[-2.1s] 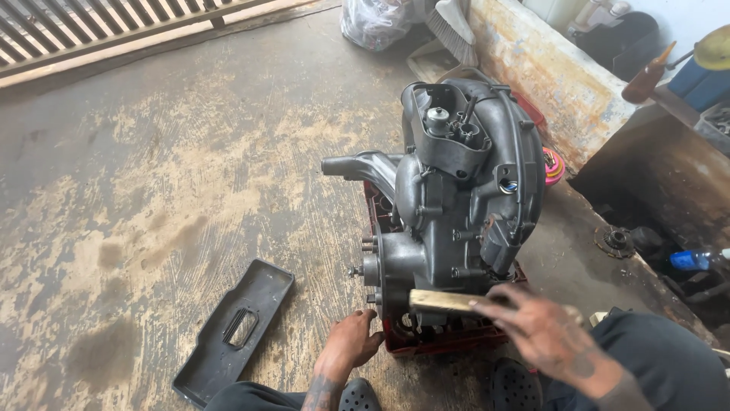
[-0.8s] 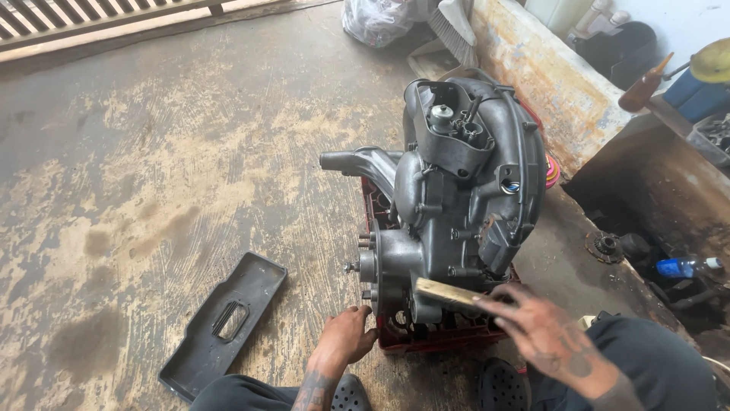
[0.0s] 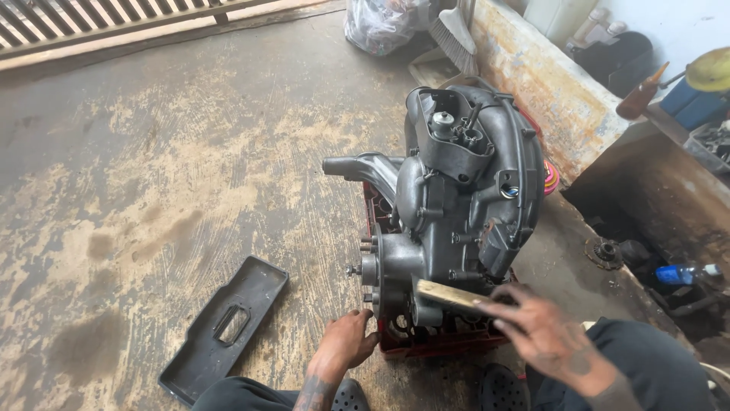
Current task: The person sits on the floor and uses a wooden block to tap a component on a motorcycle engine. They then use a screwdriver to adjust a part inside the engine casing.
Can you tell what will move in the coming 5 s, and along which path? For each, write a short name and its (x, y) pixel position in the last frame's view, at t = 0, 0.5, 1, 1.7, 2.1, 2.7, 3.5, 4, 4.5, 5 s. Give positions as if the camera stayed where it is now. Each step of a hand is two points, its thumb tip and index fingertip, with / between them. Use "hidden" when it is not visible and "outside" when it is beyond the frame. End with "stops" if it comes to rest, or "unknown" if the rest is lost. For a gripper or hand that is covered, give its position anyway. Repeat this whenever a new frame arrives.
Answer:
long wooden block (brush): (490, 307) (459, 310) (469, 315) (501, 337) (482, 333) (471, 335) (486, 311) (513, 292) (510, 303) (537, 287)
right hand: (495, 325)/(471, 305) (466, 343)/(452, 300) (472, 342)/(454, 309) (488, 352)/(465, 301) (468, 348)/(449, 300) (462, 352)/(442, 304) (479, 336)/(462, 289) (507, 303)/(498, 277) (504, 318)/(488, 285) (524, 303)/(510, 275)

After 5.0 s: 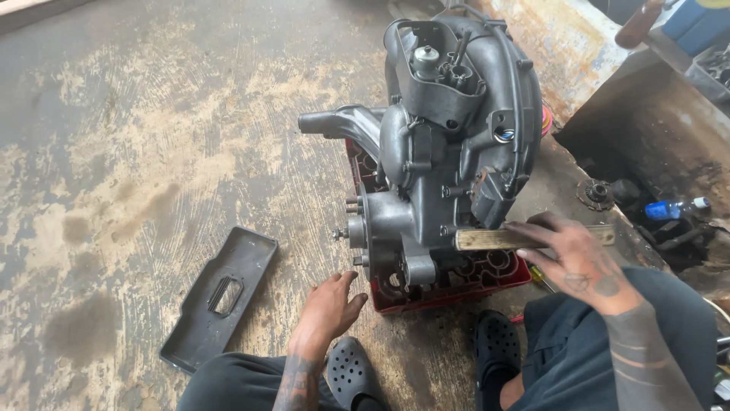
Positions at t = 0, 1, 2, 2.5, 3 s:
long wooden block (brush): (530, 237) (536, 231) (527, 233) (505, 247) (512, 283)
left hand: (365, 296)/(354, 275) (363, 294)/(351, 274) (359, 294)/(348, 274) (360, 296)/(347, 278) (354, 290)/(343, 300)
right hand: (516, 254)/(502, 226) (519, 245)/(506, 218) (515, 246)/(502, 222) (503, 262)/(487, 230) (510, 297)/(489, 272)

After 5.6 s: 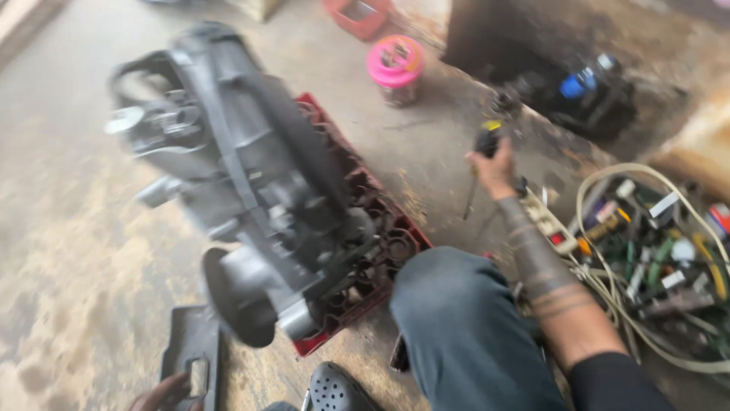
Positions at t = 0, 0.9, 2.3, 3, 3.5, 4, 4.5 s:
yellow and black screwdriver: (482, 154) outside outside (1, 157) (44, 153) (113, 130) (117, 145)
right hand: (473, 158)/(488, 146) outside (54, 114)/outside (56, 127)/(12, 73) (88, 135)/(71, 78) (90, 93)/(156, 47) (157, 126)/(135, 83)

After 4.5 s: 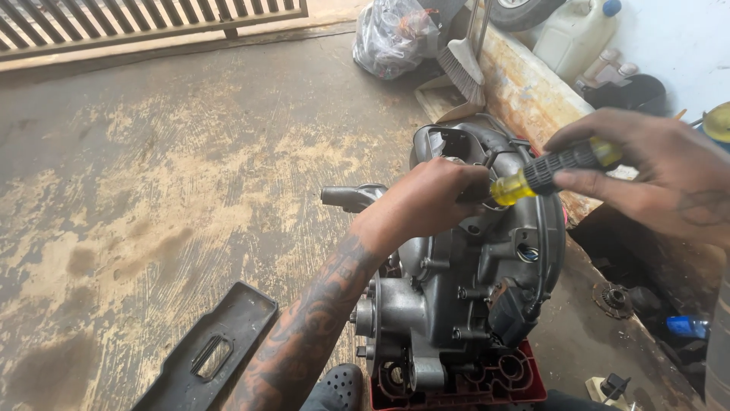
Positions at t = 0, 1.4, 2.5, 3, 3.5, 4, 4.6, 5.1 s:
yellow and black screwdriver: (534, 179) (538, 179) (532, 189) (544, 181) (532, 185) (542, 183) (543, 191) (545, 162)
left hand: (472, 207)/(469, 201) (455, 221)/(464, 217) (448, 219)/(465, 218) (457, 221)/(464, 216) (452, 219)/(467, 218) (457, 221)/(466, 220) (436, 230)/(439, 221) (448, 224)/(447, 219)
right hand: (561, 183)/(550, 153) (555, 183)/(546, 158) (533, 172)/(552, 167) (565, 195)/(563, 144) (537, 193)/(536, 156) (555, 191)/(550, 153) (558, 211)/(547, 171) (554, 179)/(543, 129)

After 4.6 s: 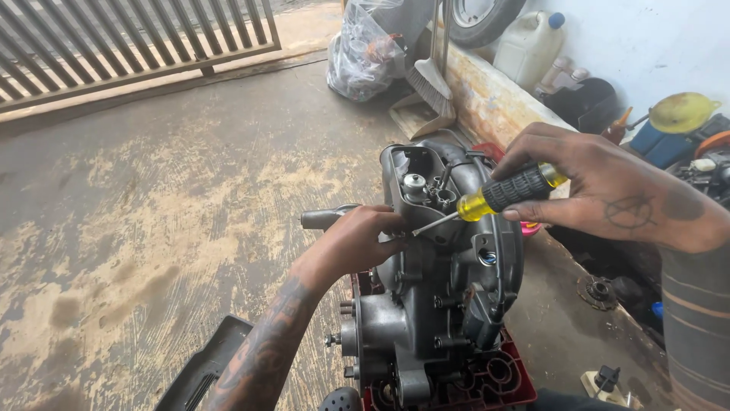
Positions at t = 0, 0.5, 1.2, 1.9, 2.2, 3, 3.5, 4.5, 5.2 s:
yellow and black screwdriver: (493, 200) (488, 174) (491, 176) (486, 181) (489, 185) (488, 198) (486, 197) stops
left hand: (406, 246)/(409, 236) (416, 239)/(414, 234) (402, 222)/(400, 221) (407, 251)/(408, 232) (409, 243)/(411, 231) (415, 240)/(409, 242) (411, 241)/(411, 237) (422, 236)/(418, 235) (415, 237)/(418, 235)
right hand: (508, 218)/(495, 182) (498, 189)/(482, 145) (509, 174)/(489, 132) (509, 187)/(488, 156) (508, 193)/(490, 168) (508, 212)/(495, 180) (498, 207)/(497, 172) (489, 205)/(497, 165) (501, 207)/(497, 164)

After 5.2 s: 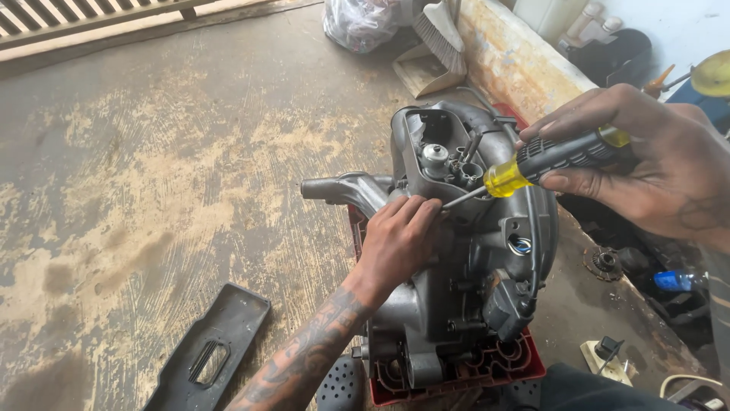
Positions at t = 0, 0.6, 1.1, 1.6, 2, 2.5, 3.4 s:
yellow and black screwdriver: (527, 168) (526, 153) (602, 81) (574, 98) (555, 104) (512, 125) (529, 170)
left hand: (435, 212)/(438, 209) (432, 224)/(436, 206) (422, 227)/(431, 202) (428, 231)/(420, 210) (432, 219)/(422, 218) (426, 227)/(413, 215) (412, 237)/(392, 199)
right hand: (549, 185)/(551, 132) (530, 153)/(551, 79) outside/(639, 12) (596, 34)/(591, 41) (555, 59)/(584, 1) (506, 103)/(526, 46) (535, 168)/(531, 137)

